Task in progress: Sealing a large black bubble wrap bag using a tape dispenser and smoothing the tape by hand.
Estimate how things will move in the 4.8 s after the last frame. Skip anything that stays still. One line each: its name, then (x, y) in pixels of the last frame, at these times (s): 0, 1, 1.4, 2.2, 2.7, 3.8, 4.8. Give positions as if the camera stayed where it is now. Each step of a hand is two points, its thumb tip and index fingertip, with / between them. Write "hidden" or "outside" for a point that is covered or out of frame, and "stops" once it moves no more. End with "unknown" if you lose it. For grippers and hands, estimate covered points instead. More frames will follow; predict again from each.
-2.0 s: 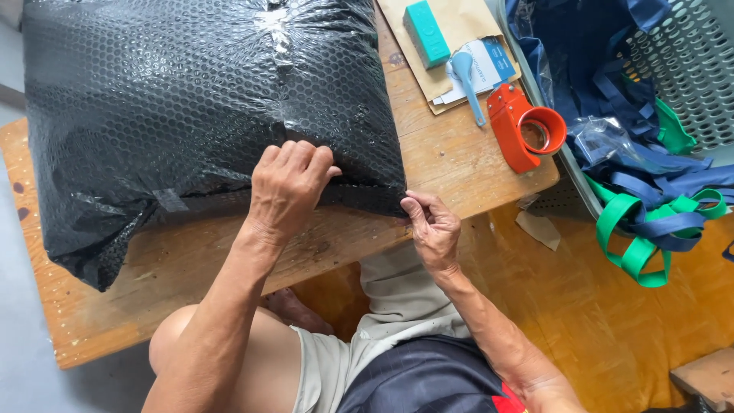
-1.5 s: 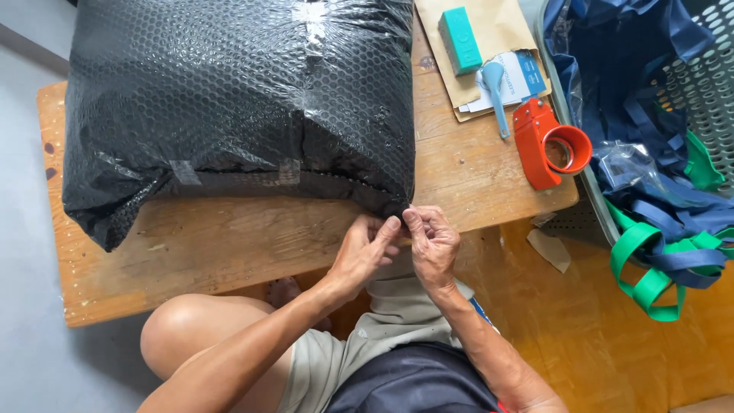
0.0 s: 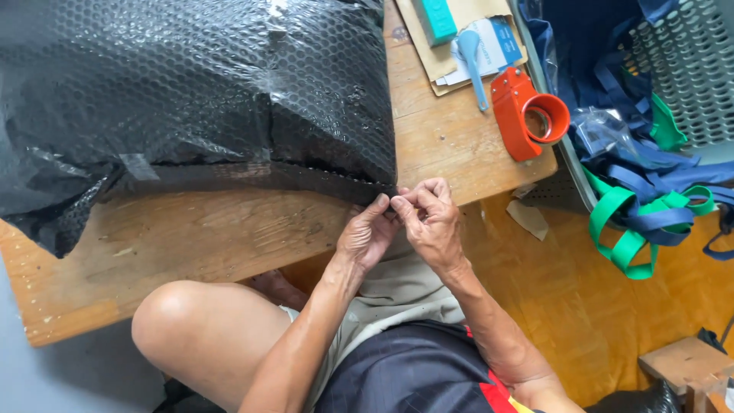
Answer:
large black bubble wrap bag: (201, 92) (189, 93) (198, 87) (237, 72) (240, 76) (186, 104) (194, 96)
piece of clear tape: hidden hidden hidden hidden (523, 192) (385, 193) (390, 183)
left hand: (389, 199)/(390, 187) (381, 188)/(379, 186) (390, 196)/(371, 187) (369, 184)/(391, 187) (370, 191)/(388, 191) (381, 187)/(386, 155) (383, 190)/(387, 162)
right hand: (395, 199)/(399, 201) (392, 192)/(395, 188) (397, 190)/(407, 186) (524, 197)/(515, 199) (530, 191)/(523, 196) (388, 201)/(396, 201) (388, 194)/(406, 177)

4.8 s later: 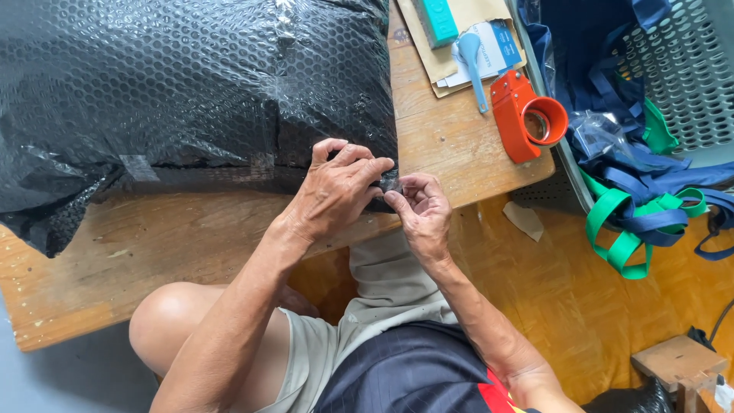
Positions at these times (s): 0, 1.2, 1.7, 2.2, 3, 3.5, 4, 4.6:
large black bubble wrap bag: (195, 94) (199, 83) (204, 85) (202, 86) (201, 82) (202, 81) (202, 82) (204, 68)
left hand: (384, 189)/(388, 161) (384, 182)/(384, 177) (389, 186)/(381, 170) (385, 182)/(386, 174) (386, 195)/(385, 176) (386, 195)/(387, 174) (389, 190)/(382, 176) (49, 140)/outside
right hand: (388, 193)/(405, 176) (403, 167)/(393, 182) (398, 166)/(390, 180) (398, 174)/(391, 172) (406, 189)/(418, 167) (395, 195)/(408, 173) (391, 194)/(401, 170) (433, 112)/(424, 88)

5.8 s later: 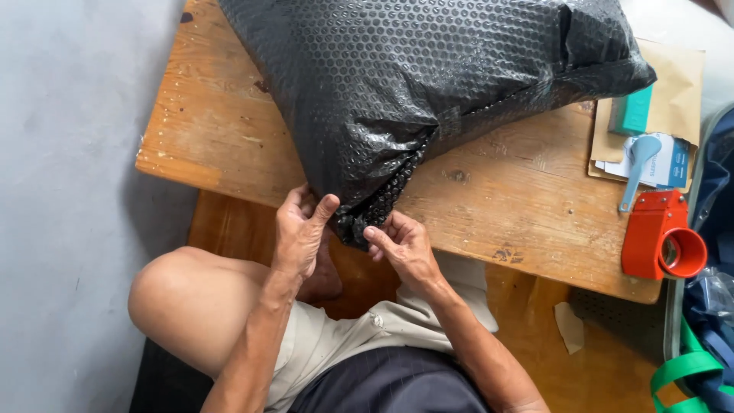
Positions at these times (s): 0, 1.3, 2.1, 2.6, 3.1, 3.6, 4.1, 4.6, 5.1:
large black bubble wrap bag: (413, 63) (383, 72) (411, 56) (415, 110) stops
orange tape dispenser: (659, 237) (659, 237) (685, 227) (640, 264) (467, 297) (455, 300) stops
left hand: (335, 192)/(320, 178) (330, 226)/(330, 224) (318, 227)/(314, 229) (409, 248)/(423, 255) (436, 233)/(451, 224) (448, 249)/(440, 234) (445, 249)/(432, 230) stops
right hand: (367, 229)/(375, 235) (331, 219)/(333, 222) (626, 216)/(668, 221) (646, 272)/(656, 280) (477, 308)/(475, 305) (443, 325)/(459, 311) stops

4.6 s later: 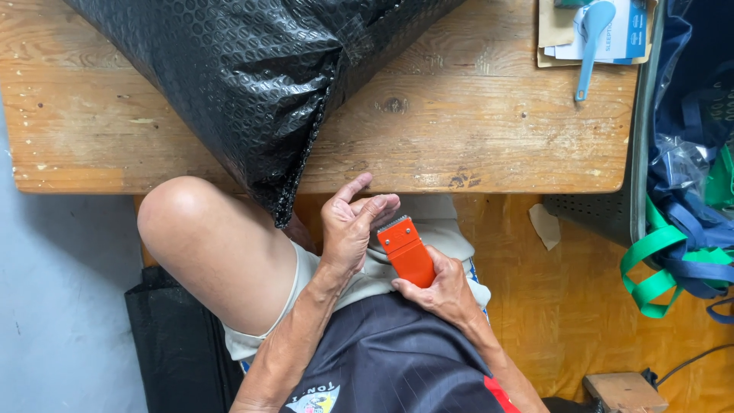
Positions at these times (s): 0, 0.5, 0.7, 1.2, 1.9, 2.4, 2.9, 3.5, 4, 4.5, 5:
orange tape dispenser: (407, 252) (407, 250) (409, 248) (410, 245) (414, 246) (429, 249) (495, 224) (639, 148) (615, 144) stops
piece of clear tape: (390, 219) (386, 217) (389, 214) (395, 209) hidden hidden hidden hidden hidden (423, 181) (392, 209)
left hand: (382, 200)/(368, 178) (379, 197)/(366, 174) (387, 201)/(369, 173) (394, 205)/(366, 169) (408, 214)/(384, 177) (427, 232)/(445, 220) (510, 311)/(523, 302) (485, 261)/(499, 244) (389, 218)/(438, 154) (342, 219)/(389, 152) (378, 278)/(364, 168)
right hand: (395, 282)/(409, 266) (397, 280)/(408, 262) (400, 277)/(411, 261) (401, 274)/(414, 261) (399, 274)/(414, 261) (417, 272)/(424, 256) (479, 245)/(493, 235) (604, 153)/(640, 165) (520, 182)/(523, 161) (427, 180)/(435, 167) (403, 209)/(423, 200)

